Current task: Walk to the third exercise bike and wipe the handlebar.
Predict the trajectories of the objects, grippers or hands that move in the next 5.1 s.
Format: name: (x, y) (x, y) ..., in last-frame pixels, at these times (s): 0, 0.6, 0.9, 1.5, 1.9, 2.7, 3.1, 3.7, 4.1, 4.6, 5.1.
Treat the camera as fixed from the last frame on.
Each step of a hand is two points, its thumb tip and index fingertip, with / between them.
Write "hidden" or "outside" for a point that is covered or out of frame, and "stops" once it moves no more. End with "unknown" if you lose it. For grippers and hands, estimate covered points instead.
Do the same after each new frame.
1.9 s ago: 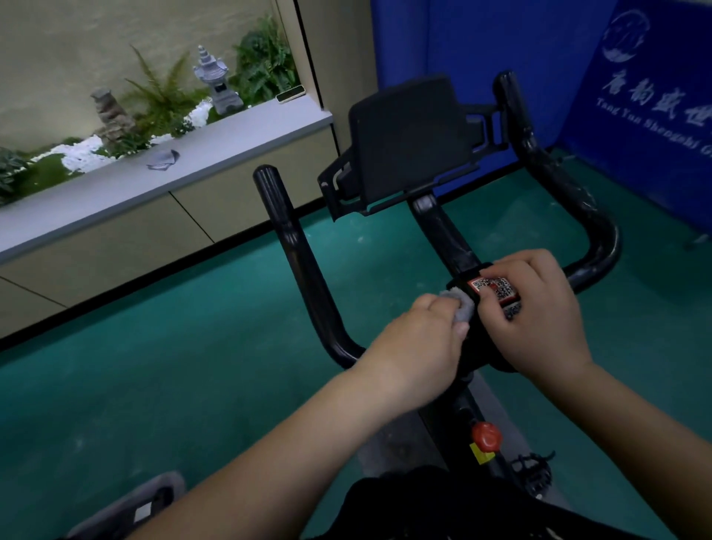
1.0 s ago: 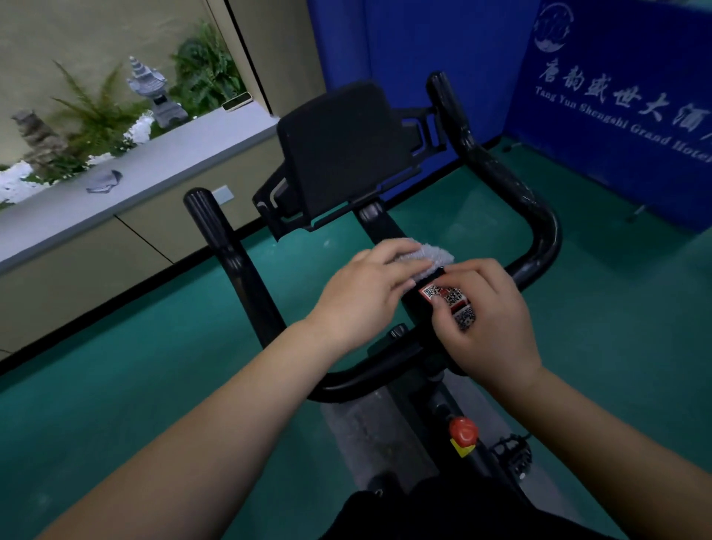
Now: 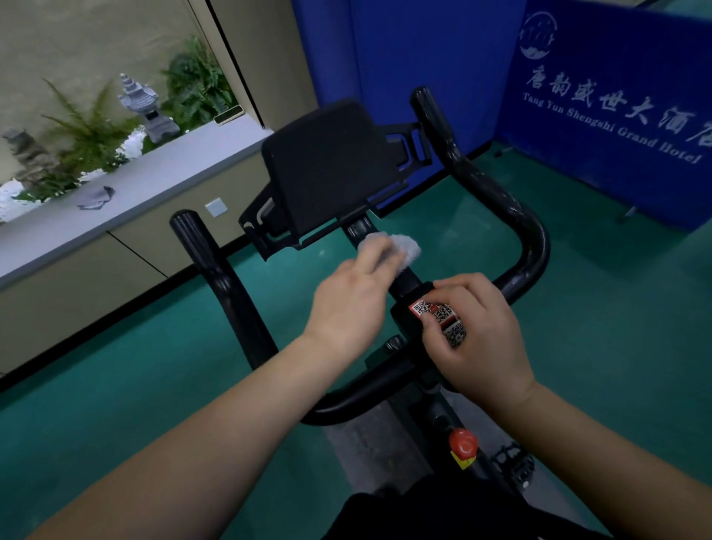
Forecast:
gray cleaning cloth: (398, 251) (382, 231) (400, 270) (458, 301) (488, 309) (497, 286) (477, 313) (497, 276) (599, 194) (482, 187) (485, 187)
left hand: (373, 288)/(401, 252) (366, 264)/(382, 230) (386, 287)/(396, 260) (379, 335)/(386, 311) (400, 359)/(399, 345) (398, 363)/(392, 355) (396, 363)/(391, 357) (398, 364)/(392, 357) (400, 363)/(394, 359) (400, 361)/(391, 359) (399, 359)/(388, 361)
right hand: (429, 311)/(429, 299) (429, 309)/(428, 299) (423, 312)/(424, 302) (473, 264)/(461, 230) (488, 276)/(478, 258) (493, 277)/(485, 276) (446, 269)/(471, 291) (493, 261)/(496, 275) (650, 149)/(614, 184) (479, 184)/(491, 154) (472, 188)/(493, 176)

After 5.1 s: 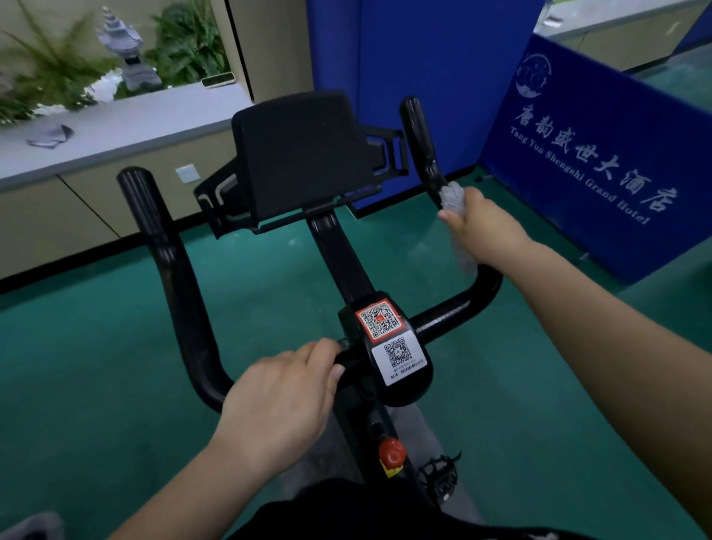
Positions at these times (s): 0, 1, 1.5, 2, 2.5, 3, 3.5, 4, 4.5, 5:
gray cleaning cloth: (454, 209) (463, 231) (480, 299) (470, 293) (455, 304) (479, 290) (489, 264) (429, 187) (408, 100) (451, 207)
right hand: (441, 208)/(463, 200) (451, 223)/(473, 207) (475, 280)/(484, 290) (486, 258)/(492, 272) (489, 269)/(493, 290) (481, 247)/(494, 259) (477, 259)/(505, 241) (420, 189)/(442, 165) (391, 100)/(415, 100) (441, 195)/(465, 198)

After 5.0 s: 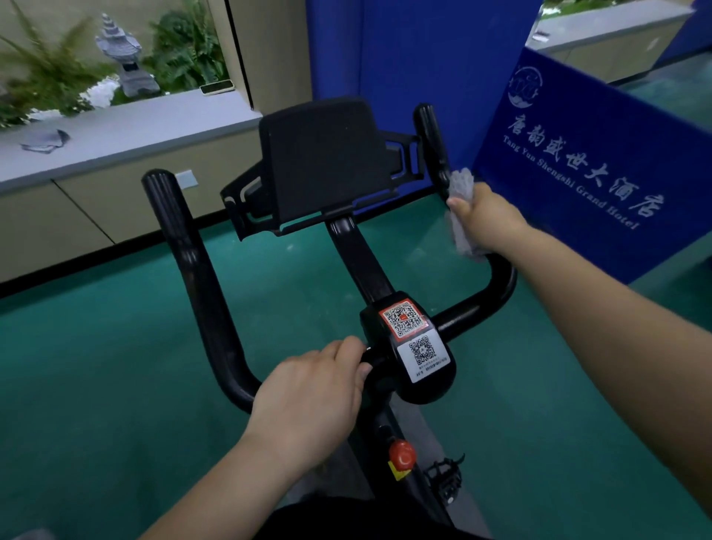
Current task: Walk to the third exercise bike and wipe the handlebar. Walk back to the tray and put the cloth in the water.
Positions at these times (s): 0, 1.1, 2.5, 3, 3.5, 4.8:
gray cleaning cloth: (462, 209) (450, 486) outside outside outside outside
left hand: (361, 364)/(347, 371) (279, 496)/(283, 460) outside outside outside outside
right hand: (452, 197)/(474, 201) (452, 434)/(449, 447) outside outside outside outside

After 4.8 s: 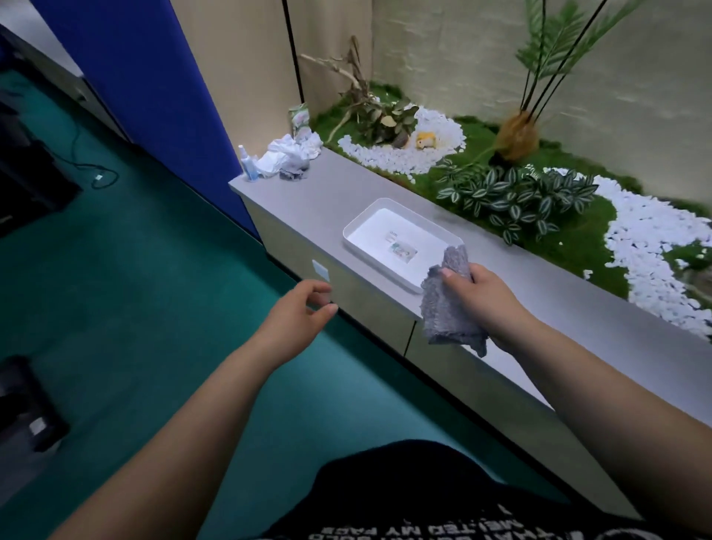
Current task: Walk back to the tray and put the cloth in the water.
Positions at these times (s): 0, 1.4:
gray cleaning cloth: (448, 305) (405, 202)
left hand: (334, 302)/(331, 287) (362, 194)/(366, 191)
right hand: (440, 265)/(441, 274) (408, 197)/(410, 194)

